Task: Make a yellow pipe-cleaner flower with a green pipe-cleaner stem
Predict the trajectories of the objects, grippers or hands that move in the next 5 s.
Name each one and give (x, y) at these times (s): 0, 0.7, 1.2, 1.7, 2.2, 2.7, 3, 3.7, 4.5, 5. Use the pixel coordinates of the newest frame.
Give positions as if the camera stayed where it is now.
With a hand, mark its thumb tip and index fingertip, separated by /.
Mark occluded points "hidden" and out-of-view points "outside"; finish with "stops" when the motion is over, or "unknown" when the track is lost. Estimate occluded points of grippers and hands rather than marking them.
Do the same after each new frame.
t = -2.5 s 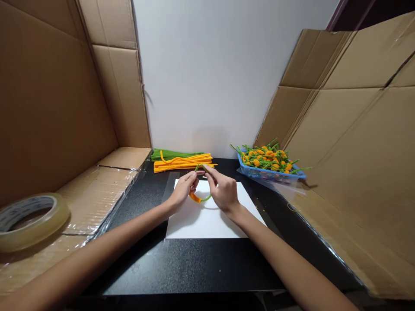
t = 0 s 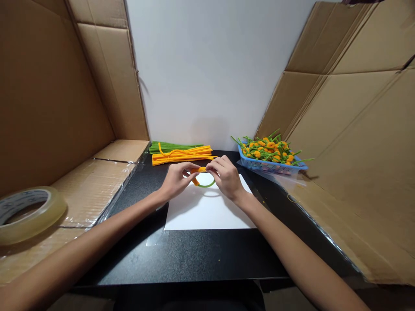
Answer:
yellow and green pipe-cleaner flower: (202, 170) (202, 167) (202, 167) (201, 166) (199, 167) (209, 161) (209, 160) (201, 166) (201, 169) (202, 172)
left hand: (200, 173)/(201, 168) (198, 170)/(201, 166) (198, 170)/(200, 166) (198, 169)/(199, 166) (199, 168)/(200, 164) (178, 150)/(172, 145) (178, 159)/(174, 159) (197, 170)/(197, 170) (196, 170)/(196, 171) (197, 173)/(194, 174)
right hand: (209, 167)/(207, 170) (209, 165)/(205, 167) (211, 164)/(206, 165) (208, 165)/(205, 163) (207, 167)/(203, 161) (220, 163)/(218, 164) (220, 166)/(218, 169) (207, 165)/(204, 162) (201, 172)/(198, 162) (200, 176)/(199, 166)

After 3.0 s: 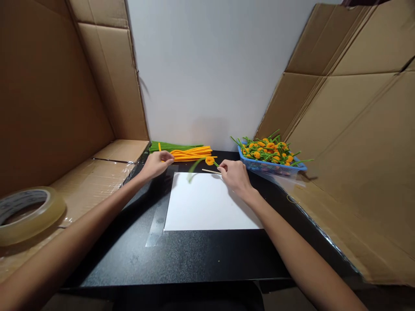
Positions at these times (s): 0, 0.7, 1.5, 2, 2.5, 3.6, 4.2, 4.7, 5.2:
yellow and green pipe-cleaner flower: (209, 161) (202, 167) (201, 169) (202, 172) (204, 173) (202, 173) stops
left hand: (178, 159)/(174, 159) (197, 170)/(197, 170) (196, 170)/(196, 171) (197, 174)/(194, 174) (196, 175)/(199, 175) (196, 171)/(195, 174) (195, 174)/(196, 179) (198, 173)/(197, 175) (196, 173)/(196, 175)
right hand: (220, 166)/(218, 169) (207, 166)/(204, 162) (201, 172)/(198, 162) (200, 177)/(199, 166) (202, 180)/(198, 173) (201, 175)/(200, 174) (201, 174)/(201, 174) (203, 173)/(203, 172) (201, 171)/(204, 171)

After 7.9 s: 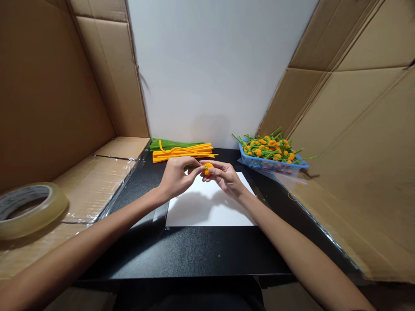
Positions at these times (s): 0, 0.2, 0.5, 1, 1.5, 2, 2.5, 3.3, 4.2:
yellow and green pipe-cleaner flower: (207, 169) (207, 169) (206, 167) (199, 185) (203, 172) (201, 171) (199, 172) stops
left hand: (205, 167)/(203, 170) (204, 167)/(203, 170) (201, 168)/(202, 167) (183, 177)/(190, 177) (193, 164)/(192, 158) (203, 174)/(201, 169) (205, 179)/(202, 172) (204, 177)/(202, 179) (205, 181)/(199, 174)
right hand: (209, 170)/(201, 162) (208, 170)/(201, 165) (204, 172)/(201, 160) (200, 183)/(197, 186) (201, 170)/(200, 170) (200, 171)/(203, 169) (200, 172)/(202, 170) (199, 170)/(202, 172) (203, 172)/(197, 167)

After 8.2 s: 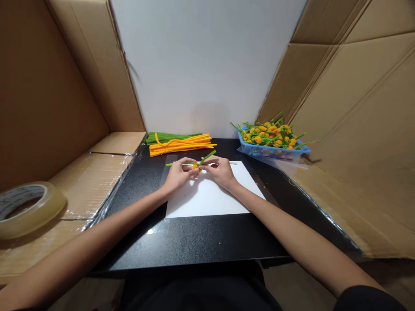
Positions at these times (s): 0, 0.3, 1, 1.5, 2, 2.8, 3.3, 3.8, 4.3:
left hand: (203, 170)/(198, 162) (194, 160)/(190, 148) (198, 166)/(198, 162) (194, 160)/(191, 163) (199, 170)/(195, 164) (199, 160)/(197, 160) (197, 159)/(194, 160) (198, 159)/(195, 160) (188, 160)/(198, 155)

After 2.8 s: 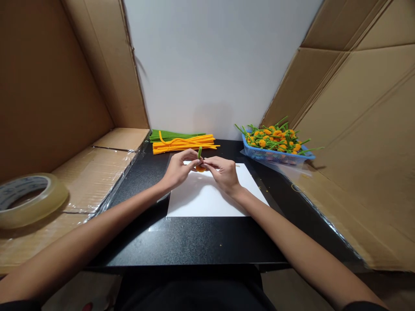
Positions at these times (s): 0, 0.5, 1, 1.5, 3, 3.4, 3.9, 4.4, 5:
left hand: (204, 161)/(201, 160) (201, 159)/(198, 159) (203, 159)/(199, 160) (192, 159)/(202, 155) (203, 163)/(199, 163) stops

